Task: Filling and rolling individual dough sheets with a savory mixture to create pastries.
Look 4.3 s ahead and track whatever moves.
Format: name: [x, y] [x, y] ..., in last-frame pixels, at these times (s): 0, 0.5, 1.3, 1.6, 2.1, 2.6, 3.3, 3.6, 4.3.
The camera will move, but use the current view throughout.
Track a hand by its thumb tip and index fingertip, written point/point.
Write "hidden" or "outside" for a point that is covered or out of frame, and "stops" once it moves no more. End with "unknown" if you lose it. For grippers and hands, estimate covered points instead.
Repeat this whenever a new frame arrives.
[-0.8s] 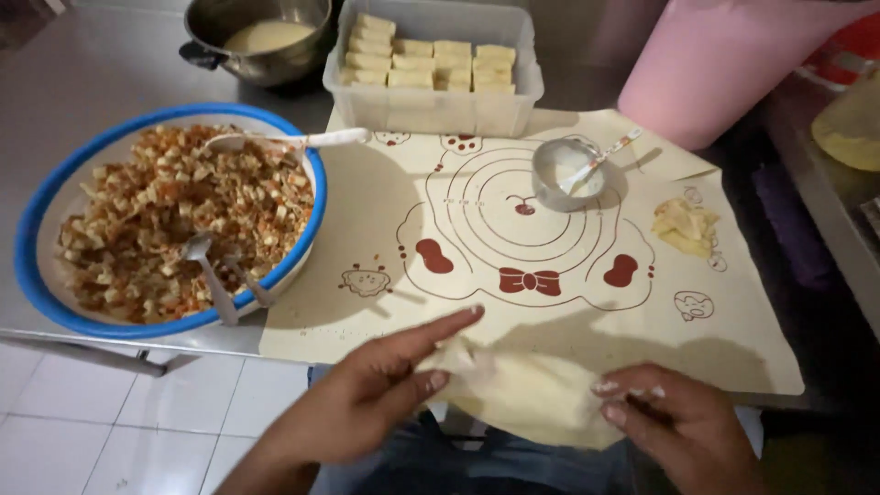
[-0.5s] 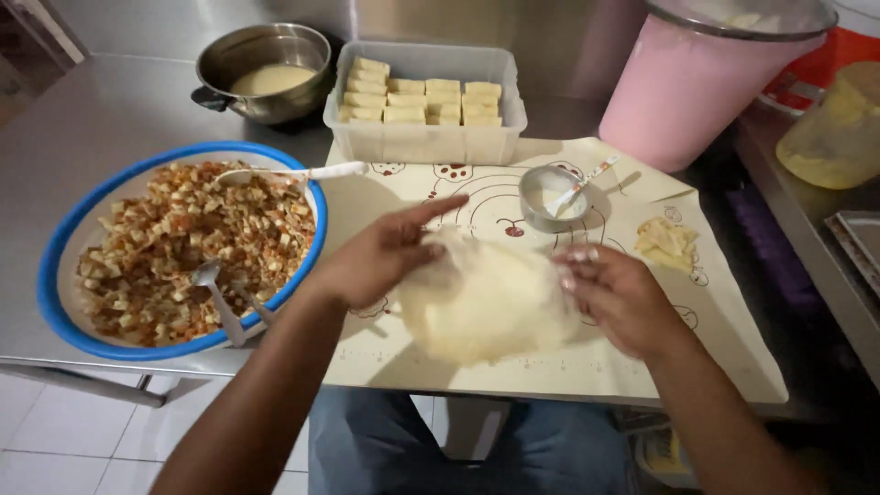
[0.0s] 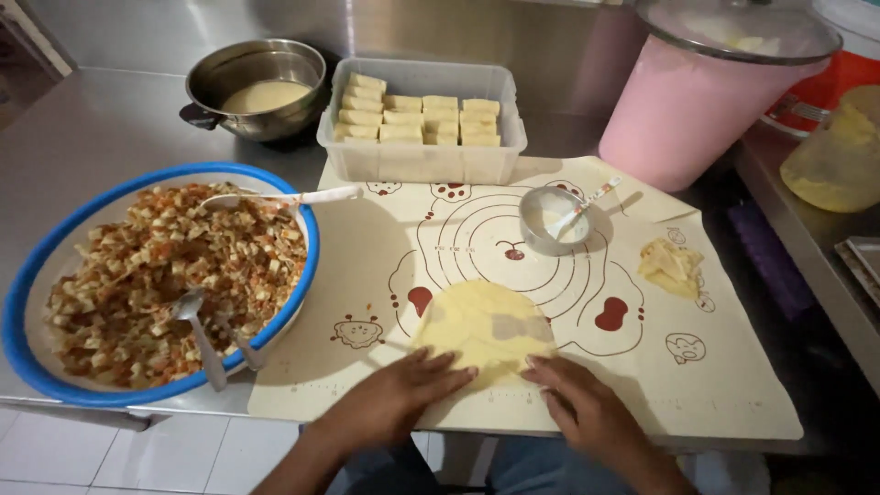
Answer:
metal spoon: [201, 337] [201, 337] [201, 337] [201, 337] [193, 314] [112, 255] [155, 253] [157, 252] [208, 250]
metal scooping spoon: [242, 345] [242, 345] [242, 345] [242, 345] [244, 295] [246, 251] [291, 289] [270, 311] [462, 272]
left hand: [411, 406]/[472, 370] [419, 373]/[423, 335] [402, 300]/[394, 282] [428, 384]/[434, 356] [220, 391]/[225, 381] [36, 260]/[21, 249] [83, 265]/[70, 253] [76, 263]/[61, 249] [132, 332]/[107, 344]
right hand: [547, 394]/[527, 369] [515, 409]/[510, 367] [574, 365]/[576, 342] [568, 366]/[569, 344] [268, 368]/[259, 363] [279, 231]/[267, 241] [295, 281]/[301, 295] [272, 297]/[286, 300] [498, 272]/[479, 269]

